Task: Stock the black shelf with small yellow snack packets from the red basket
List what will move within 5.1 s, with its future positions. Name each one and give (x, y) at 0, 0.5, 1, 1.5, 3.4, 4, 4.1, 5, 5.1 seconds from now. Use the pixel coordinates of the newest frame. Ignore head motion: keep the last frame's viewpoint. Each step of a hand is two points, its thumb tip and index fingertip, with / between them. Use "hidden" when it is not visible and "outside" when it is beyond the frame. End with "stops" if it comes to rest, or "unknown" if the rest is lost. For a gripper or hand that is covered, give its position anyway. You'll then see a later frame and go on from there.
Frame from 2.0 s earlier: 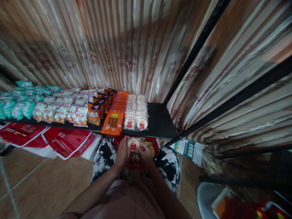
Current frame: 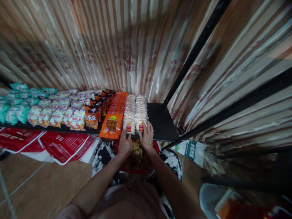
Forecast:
right hand: (140, 131)/(143, 122) (139, 131)/(144, 123) (141, 130)/(143, 123) (141, 131)/(143, 123) (133, 160)/(132, 163) (138, 151)/(135, 152) (138, 153)/(136, 152) (130, 165)/(131, 164) (131, 164)/(130, 162)

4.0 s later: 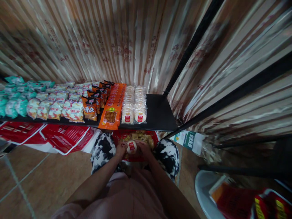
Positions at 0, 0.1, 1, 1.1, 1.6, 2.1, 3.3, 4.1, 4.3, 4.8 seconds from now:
white rice cracker packet with red label: (131, 147) (132, 146) (131, 150) (131, 149) (135, 140) (133, 143) (141, 125) (141, 121) stops
right hand: (137, 142)/(134, 142) (137, 143)/(135, 142) (129, 154)/(130, 153) (129, 152)/(129, 152) (138, 140)/(138, 139) (136, 143)/(136, 142) (143, 124)/(143, 123) (144, 121)/(145, 117) stops

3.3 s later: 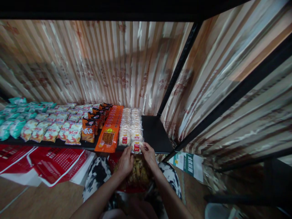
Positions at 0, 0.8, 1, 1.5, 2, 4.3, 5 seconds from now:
white rice cracker packet with red label: (137, 147) (137, 142) stops
left hand: (131, 156)/(133, 147) (130, 150)/(131, 140) (132, 146)/(128, 136) (134, 144)/(134, 134) (134, 143)/(134, 135) (137, 142)/(139, 133) (138, 142)/(139, 133)
right hand: (140, 145)/(139, 144) (140, 142)/(141, 138) (139, 142)/(141, 136) stops

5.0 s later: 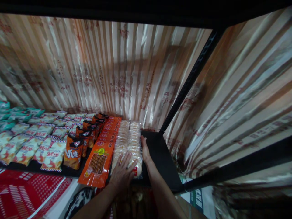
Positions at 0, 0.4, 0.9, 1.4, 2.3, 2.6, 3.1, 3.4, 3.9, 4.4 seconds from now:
left hand: (134, 173)/(137, 161) (134, 172)/(138, 161) (133, 172)/(138, 162) (134, 172)/(138, 161) (131, 181)/(134, 168) (120, 196)/(123, 182) (117, 198)/(121, 185) (113, 200)/(120, 184) (117, 185)/(125, 178) (127, 152)/(132, 149)
right hand: (147, 139)/(141, 135) (146, 134)/(139, 132) (146, 131)/(139, 128) (143, 128)/(136, 127) (161, 193)/(152, 183) (150, 207)/(143, 199) outside outside (138, 206)/(133, 203) (150, 160)/(145, 158)

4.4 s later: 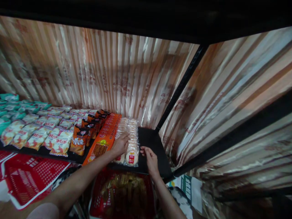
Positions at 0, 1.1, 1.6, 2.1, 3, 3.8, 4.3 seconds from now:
left hand: (126, 142)/(130, 140) (131, 120)/(131, 117) (131, 119)/(132, 118) (131, 118)/(131, 119) (130, 118)/(131, 119) stops
right hand: (145, 148)/(142, 148) (141, 122)/(140, 120) (138, 119)/(137, 121) (139, 119)/(139, 120) (139, 121)/(139, 123) (138, 122)/(138, 124) (138, 124)/(138, 125)

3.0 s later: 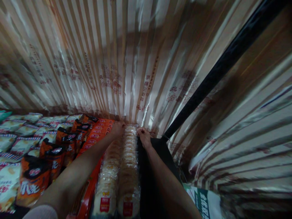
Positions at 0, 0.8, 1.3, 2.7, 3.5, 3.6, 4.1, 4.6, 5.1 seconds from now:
left hand: (125, 126)/(126, 127) (125, 130)/(127, 131) (125, 130)/(125, 129) (123, 137)/(123, 138) (123, 138)/(125, 139) (124, 138)/(124, 139) (123, 142)/(125, 144) (122, 149)/(122, 149) (120, 151)/(120, 151)
right hand: (137, 129)/(137, 131) (136, 131)/(136, 133) (137, 135)/(137, 136) (137, 140)/(137, 139) (137, 140)/(136, 142) (138, 141)/(137, 142) (134, 146)/(135, 147) (136, 151)/(137, 152) (137, 154)/(137, 153)

